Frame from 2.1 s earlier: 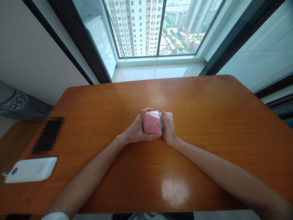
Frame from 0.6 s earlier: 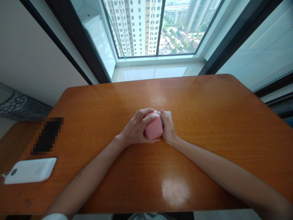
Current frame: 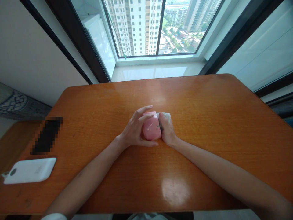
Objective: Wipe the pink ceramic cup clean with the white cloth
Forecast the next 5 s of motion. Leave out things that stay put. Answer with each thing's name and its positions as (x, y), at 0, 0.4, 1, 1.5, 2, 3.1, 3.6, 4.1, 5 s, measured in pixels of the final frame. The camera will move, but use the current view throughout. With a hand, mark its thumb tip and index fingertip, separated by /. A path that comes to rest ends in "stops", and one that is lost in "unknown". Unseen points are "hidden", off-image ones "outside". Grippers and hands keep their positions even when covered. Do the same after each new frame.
white cloth: (167, 117) (167, 118) (166, 116) (164, 118) (164, 118) (162, 119) stops
left hand: (158, 147)/(154, 116) (158, 139)/(155, 116) (157, 139)/(158, 123) (145, 122)/(151, 114) (153, 131)/(155, 118) (143, 116)/(150, 114) (153, 132)/(155, 120) (145, 128)/(150, 117) (150, 130)/(153, 117)
right hand: (160, 111)/(156, 123) (160, 112)/(157, 125) (159, 112)/(154, 122) (157, 114)/(156, 127) (158, 114)/(156, 126) (155, 115)/(155, 128) (156, 114)/(154, 125) (154, 116)/(156, 129) (153, 117)/(156, 128)

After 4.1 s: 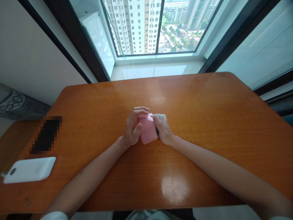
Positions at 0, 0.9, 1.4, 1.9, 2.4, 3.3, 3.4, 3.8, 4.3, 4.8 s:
white cloth: (161, 119) (161, 118) (160, 122) (163, 118) (160, 121) (160, 122) (161, 120) (160, 125) (163, 121) (161, 125)
left hand: (144, 127)/(149, 115) (149, 128)/(153, 115) (145, 113)/(152, 117) (152, 130)/(155, 119) (140, 115)/(149, 115) (139, 120)/(149, 116) (146, 130)/(152, 119) (146, 115)/(152, 118) (149, 130)/(153, 120) (146, 113)/(152, 118)
right hand: (154, 114)/(155, 128) (152, 115)/(155, 126) (152, 122)/(154, 131) (157, 114)/(156, 126) (152, 121)/(154, 132) (155, 121)/(155, 131) (157, 118)/(155, 129) (152, 131)/(154, 135) (158, 119)/(156, 130) (153, 129)/(155, 134)

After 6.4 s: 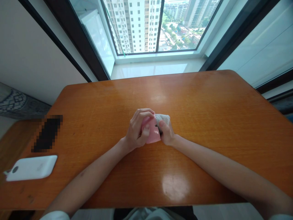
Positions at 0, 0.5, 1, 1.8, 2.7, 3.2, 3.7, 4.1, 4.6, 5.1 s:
pink ceramic cup: (151, 129) (151, 128) (150, 129) (151, 128) (156, 122) (155, 123) stops
white cloth: (163, 119) (163, 120) (163, 120) (163, 118) (163, 112) (163, 112) (162, 112) (166, 110) stops
left hand: (150, 127)/(154, 118) (148, 120)/(154, 116) (147, 113)/(152, 116) (151, 137)/(155, 118) (162, 137)/(161, 117) (160, 134)/(158, 115) (160, 135)/(156, 112) (161, 134)/(154, 110) (160, 127)/(151, 108) (154, 137)/(154, 111)
right hand: (159, 119)/(155, 128) (159, 121)/(154, 128) (158, 123)/(156, 131) (163, 116)/(153, 122) (167, 98)/(153, 115) (164, 101)/(156, 116) (162, 104)/(155, 117) (162, 105)/(156, 118) (157, 108)/(152, 117) (157, 107)/(152, 117)

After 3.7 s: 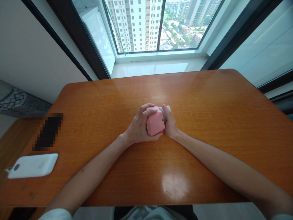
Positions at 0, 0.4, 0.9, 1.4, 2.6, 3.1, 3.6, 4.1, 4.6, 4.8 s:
white cloth: (163, 111) (167, 109) (166, 111) (166, 110) (164, 115) (165, 114) (165, 113) (167, 115) (166, 118) (166, 119)
left hand: (161, 134)/(157, 111) (162, 133)/(155, 109) (161, 126)/(152, 107) (154, 136)/(156, 110) (156, 137)/(152, 109) (157, 145)/(153, 107) (156, 138)/(155, 111) (156, 142)/(152, 110) (154, 141)/(156, 111) (154, 151)/(153, 108)
right hand: (164, 103)/(157, 116) (164, 103)/(158, 117) (159, 106)/(153, 116) (159, 106)/(153, 116) (152, 116)/(153, 122) (155, 114)/(157, 122) (155, 112)/(157, 120) (157, 114)/(157, 123) (155, 120)/(158, 128) (155, 120)/(156, 127)

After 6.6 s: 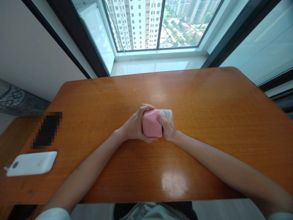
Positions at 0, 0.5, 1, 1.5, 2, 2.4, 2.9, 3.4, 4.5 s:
left hand: (156, 142)/(153, 110) (154, 141)/(152, 107) (157, 143)/(156, 112) (152, 133)/(153, 111) (156, 144)/(158, 120) (158, 141)/(157, 119) (157, 139)/(155, 112) (154, 140)/(153, 112) (147, 131)/(152, 102)
right hand: (157, 114)/(153, 121) (156, 115)/(156, 124) (156, 115)/(152, 122) (152, 122)/(156, 129) (158, 110)/(154, 118) (157, 110)/(156, 120) (154, 113)/(152, 120) (152, 121)/(152, 125) (154, 112)/(157, 120)

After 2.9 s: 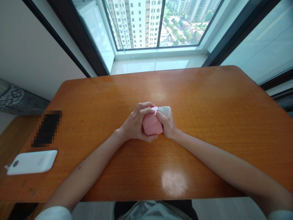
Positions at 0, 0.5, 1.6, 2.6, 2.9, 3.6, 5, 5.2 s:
pink ceramic cup: (153, 122) (150, 124) (151, 118) (155, 116) (155, 118) (151, 120) (156, 116) (154, 117)
white cloth: (165, 111) (165, 117) (166, 111) (168, 106) (168, 108) (165, 117) (168, 104) (167, 109)
left hand: (157, 138)/(156, 111) (154, 139)/(154, 111) (148, 130)/(152, 101) (160, 132)/(156, 103) (160, 137)/(155, 103) (155, 137)/(154, 105) (159, 133)/(153, 104) (157, 135)/(150, 104)
right hand: (154, 112)/(152, 119) (153, 120)/(153, 123) (155, 110)/(157, 119) (160, 100)/(158, 112) (160, 105)/(156, 113) (150, 119)/(156, 126) (162, 100)/(158, 113) (158, 107)/(155, 116)

